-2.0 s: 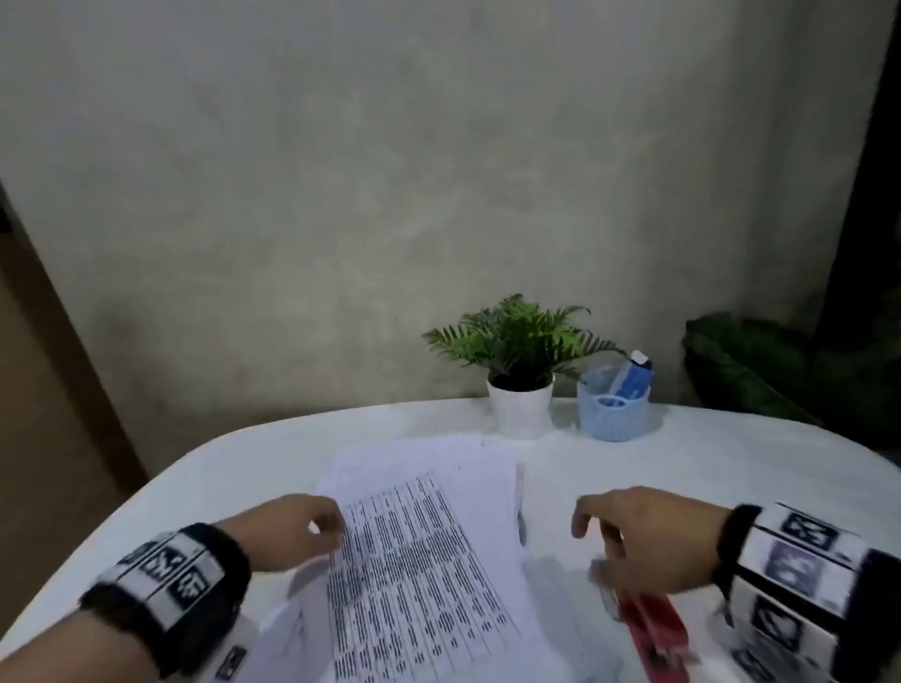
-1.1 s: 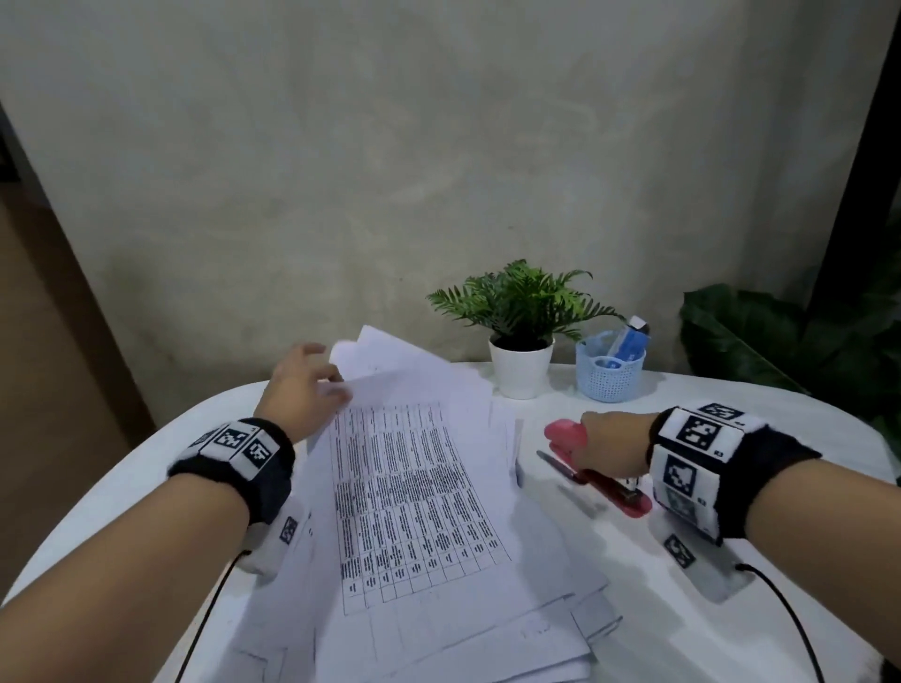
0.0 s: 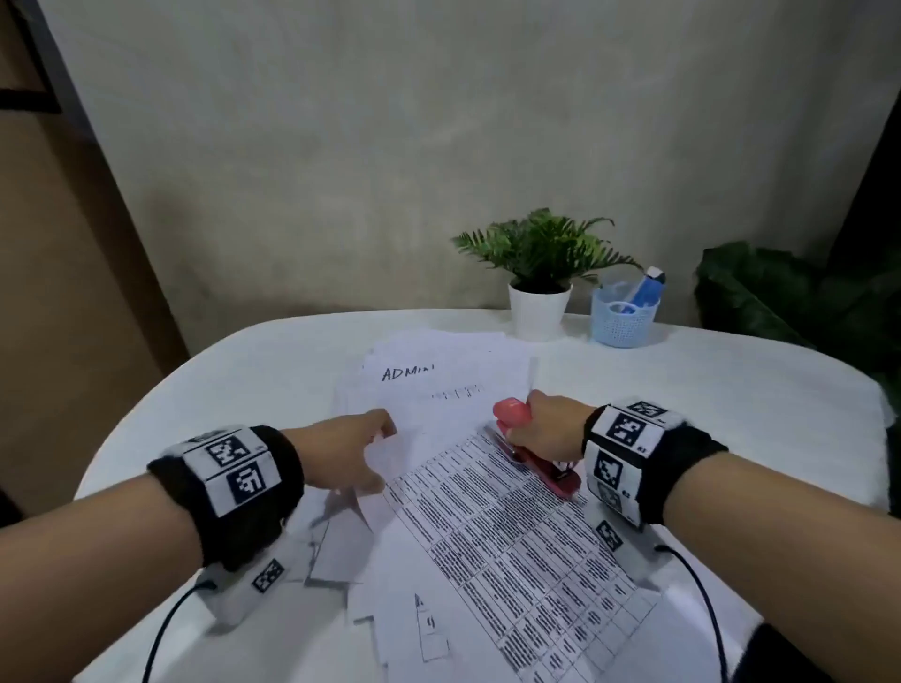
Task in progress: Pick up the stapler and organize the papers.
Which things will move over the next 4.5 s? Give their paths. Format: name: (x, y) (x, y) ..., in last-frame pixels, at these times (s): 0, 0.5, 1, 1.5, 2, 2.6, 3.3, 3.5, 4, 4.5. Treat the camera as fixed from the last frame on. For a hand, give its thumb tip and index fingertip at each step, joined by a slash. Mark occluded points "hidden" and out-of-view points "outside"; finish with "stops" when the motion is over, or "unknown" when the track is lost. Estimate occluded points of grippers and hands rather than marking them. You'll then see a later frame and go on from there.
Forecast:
red stapler: (535, 451) (517, 452) (504, 420) (499, 419) (494, 419) (492, 418) (458, 448) (456, 446) (445, 434) (449, 443)
left hand: (384, 483)/(391, 439) (461, 475)/(456, 426) (461, 486)/(465, 427) (459, 484)/(470, 427) (458, 484)/(470, 429) (460, 484)/(472, 428) (410, 483)/(409, 430) (410, 481)/(408, 425) (404, 492)/(411, 429) (409, 494)/(411, 456)
right hand: (505, 423)/(526, 412) (493, 427)/(505, 425) (494, 419)/(502, 402) (486, 415)/(496, 402) (476, 409)/(493, 398) (488, 412)/(494, 414) (439, 432)/(456, 422) (434, 428)/(456, 421) (429, 423)/(442, 413) (431, 425)/(437, 422)

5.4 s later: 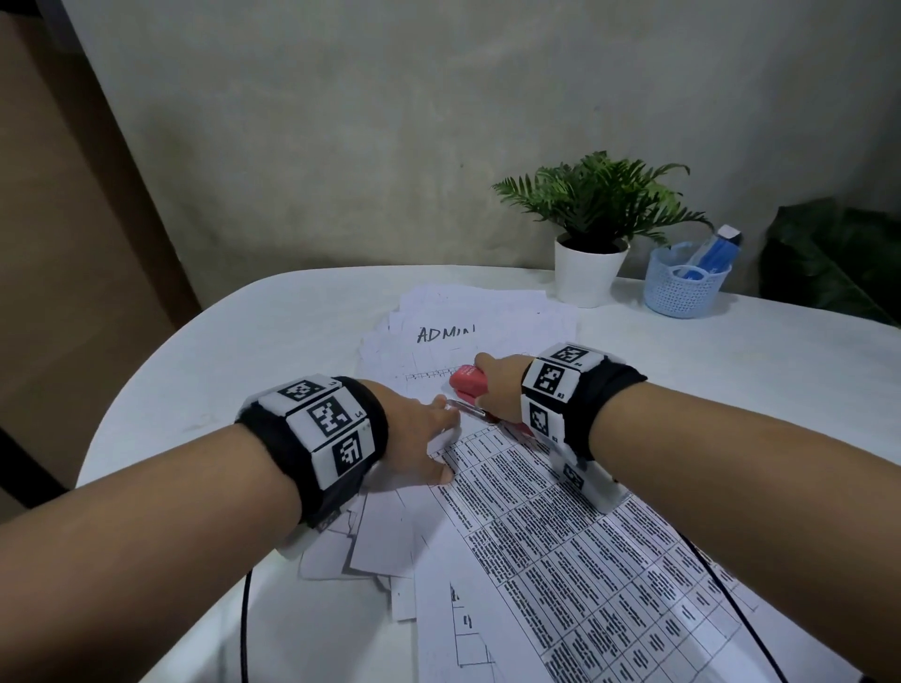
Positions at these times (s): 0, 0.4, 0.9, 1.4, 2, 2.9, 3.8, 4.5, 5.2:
red stapler: (487, 403) (473, 402) (541, 431) (567, 443) (570, 443) (552, 437) (539, 449) (536, 448) (548, 429)
set of printed table sheets: (570, 552) (568, 549) (560, 544) (565, 541) (589, 562) (264, 388) (234, 384) stops
set of printed sheets marked ADMIN: (448, 355) (448, 355) (448, 355) (448, 355) (448, 355) (448, 355) (448, 355) (491, 458) (501, 434)
left hand: (451, 484)/(451, 426) (439, 471)/(440, 420) (437, 435)/(448, 397) (440, 448)/(425, 379) (455, 491)/(418, 385) (172, 311)/(178, 306) (409, 361)/(396, 342) (413, 361)/(391, 362) (431, 295)/(431, 292)
right hand: (478, 403)/(484, 379) (453, 397)/(462, 382) (513, 409)/(524, 398) (541, 424)/(558, 405) (543, 423)/(552, 406) (526, 425)/(543, 398) (516, 431)/(522, 417) (521, 429)/(527, 413) (529, 409)/(535, 389)

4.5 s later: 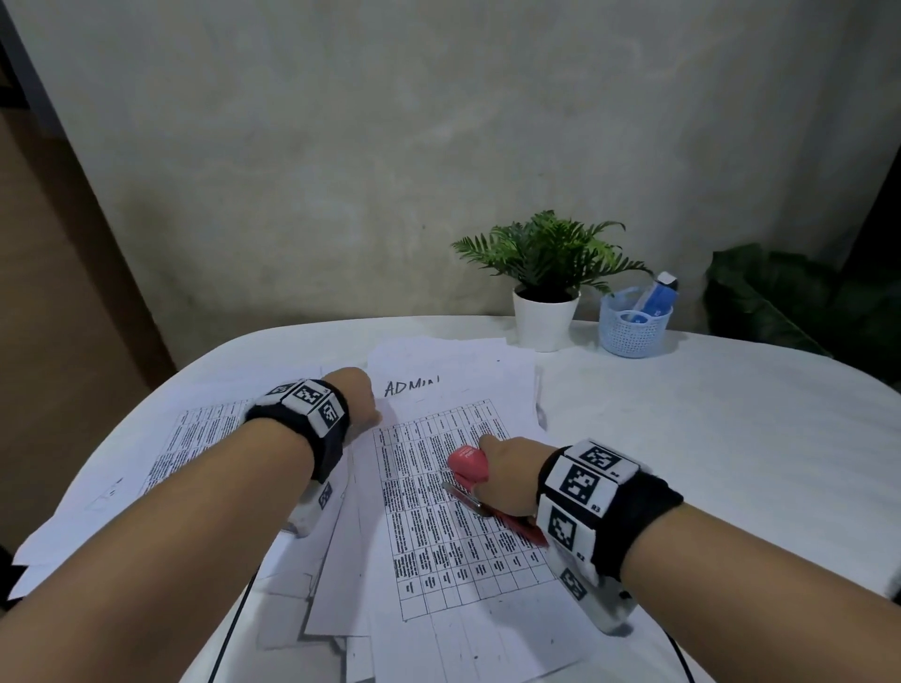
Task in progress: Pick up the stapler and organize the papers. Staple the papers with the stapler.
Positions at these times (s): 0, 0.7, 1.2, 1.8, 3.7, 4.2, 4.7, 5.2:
red stapler: (493, 496) (503, 477) (552, 414) (521, 501) (506, 476) (500, 468) (483, 455) (502, 462)
set of printed sheets marked ADMIN: (458, 507) (459, 487) (501, 585) (500, 644) (495, 615) (498, 616) (497, 612) (491, 612)
left hand: (379, 415)/(359, 416) (388, 355)/(388, 351) (358, 460)/(354, 415) (428, 493)/(434, 442) (460, 533)/(470, 473) (461, 531)/(469, 473) (462, 530)/(472, 471) (422, 541)/(430, 469)
right hand: (477, 479)/(484, 462) (483, 459)/(490, 438) (523, 399)/(543, 379) (506, 480)/(527, 492) (494, 458)/(495, 433) (491, 457)/(490, 419) (477, 449)/(478, 430) (489, 441)/(504, 452)

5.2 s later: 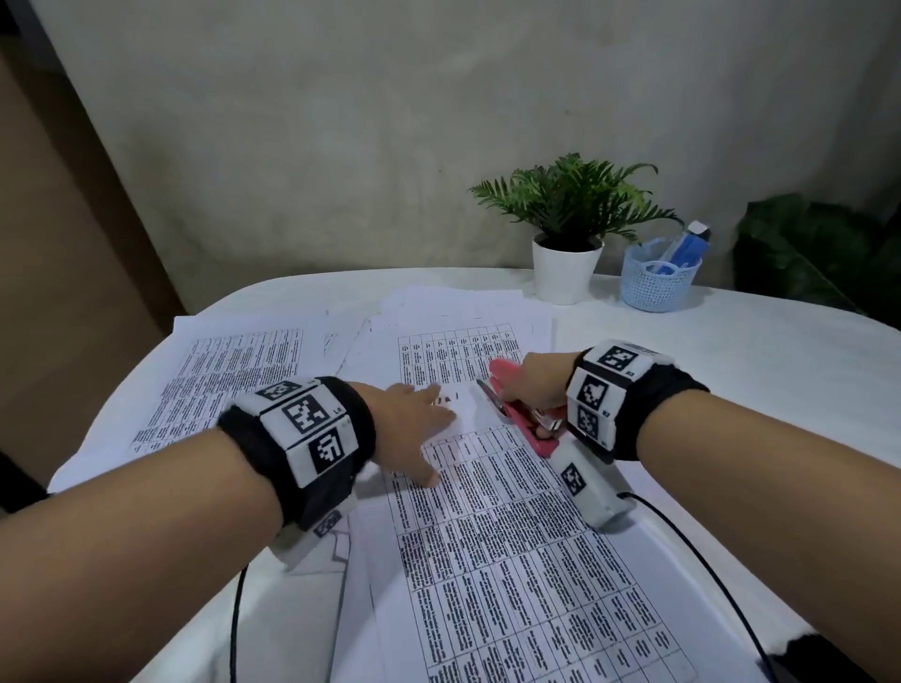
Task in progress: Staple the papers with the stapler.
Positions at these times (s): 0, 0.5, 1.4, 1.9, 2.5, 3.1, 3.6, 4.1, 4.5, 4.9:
red stapler: (521, 408) (491, 444) (467, 427) (461, 420) (444, 410) (528, 432) stops
set of printed sheets marked ADMIN: (510, 546) (518, 588) (514, 572) (514, 567) (510, 564) (515, 565) (517, 565) (516, 559) (519, 555) (524, 594)
left hand: (441, 480)/(447, 414) (430, 496)/(429, 423) (423, 500)/(429, 430) (423, 501)/(432, 433) (415, 505)/(417, 446) (422, 452)/(425, 393) (408, 441)/(401, 401) (426, 452)/(415, 392) (428, 446)/(419, 423) (421, 535)/(427, 517)
right hand: (508, 387)/(523, 398) (466, 428)/(479, 415) (448, 413)/(461, 394) (446, 414)/(457, 391) (434, 405)/(437, 390) (500, 408)/(516, 402) (514, 418)/(522, 387) (508, 415)/(518, 391) (503, 412)/(518, 393) (499, 409)/(517, 404)

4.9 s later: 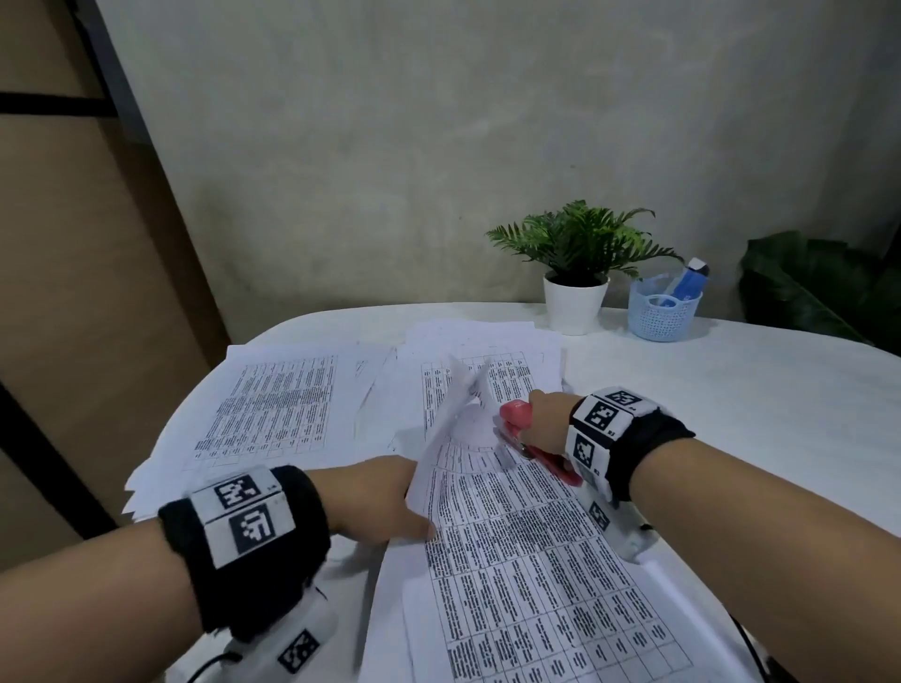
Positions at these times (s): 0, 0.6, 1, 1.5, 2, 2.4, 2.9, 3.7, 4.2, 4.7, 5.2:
red stapler: (535, 442) (524, 438) (526, 442) (529, 442) (525, 442) (523, 442) (532, 433) (561, 437) (546, 436) (538, 442) (531, 447)
set of printed sheets marked ADMIN: (524, 560) (280, 367) (298, 411) (269, 400) stops
set of printed table sheets: (490, 380) (490, 380) (490, 380) (490, 380) (482, 422) (481, 421) (482, 403) (539, 575) (540, 565) stops
left hand: (440, 528)/(446, 516) (220, 347)/(226, 342) (232, 442)/(222, 359) (367, 359)/(364, 351) (428, 365)/(403, 371) (410, 344)/(404, 345) (415, 296)/(411, 285) (415, 459)/(413, 430) (426, 499)/(403, 462) (480, 489)/(490, 429) (479, 491)/(490, 432)
right hand: (510, 422)/(526, 420) (499, 427)/(515, 411) (499, 429)/(514, 417) (508, 430)/(520, 418) (507, 421)/(518, 416) (502, 424)/(520, 415) (512, 417)/(521, 397) (537, 426)/(550, 406) (528, 420)/(537, 404) unknown

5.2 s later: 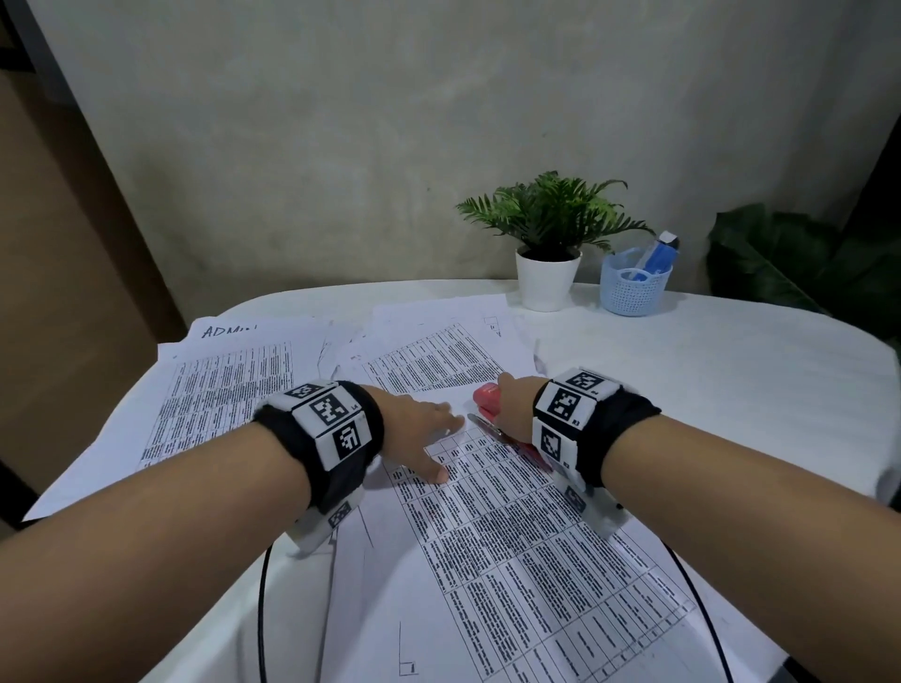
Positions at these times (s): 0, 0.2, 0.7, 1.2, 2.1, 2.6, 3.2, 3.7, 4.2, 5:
red stapler: (504, 427) (503, 415) (499, 423) (502, 424) (488, 419) (498, 415) (479, 434) (459, 423) (458, 436) (448, 418)
left hand: (451, 476)/(462, 414) (454, 472)/(462, 409) (449, 474)/(459, 410) (450, 479)/(460, 419) (449, 479)/(466, 422) (450, 478)/(465, 422) (401, 473)/(411, 427) (388, 482)/(412, 425) (378, 485)/(414, 438) (372, 486)/(413, 438)
right hand: (487, 407)/(500, 398) (495, 411)/(496, 391) (487, 406)/(491, 390) (490, 409)/(497, 396) (472, 403)/(475, 391) (485, 400)/(486, 397) (462, 422)/(468, 406) (446, 418)/(455, 399) (455, 416)/(453, 395) (429, 405)/(440, 393)

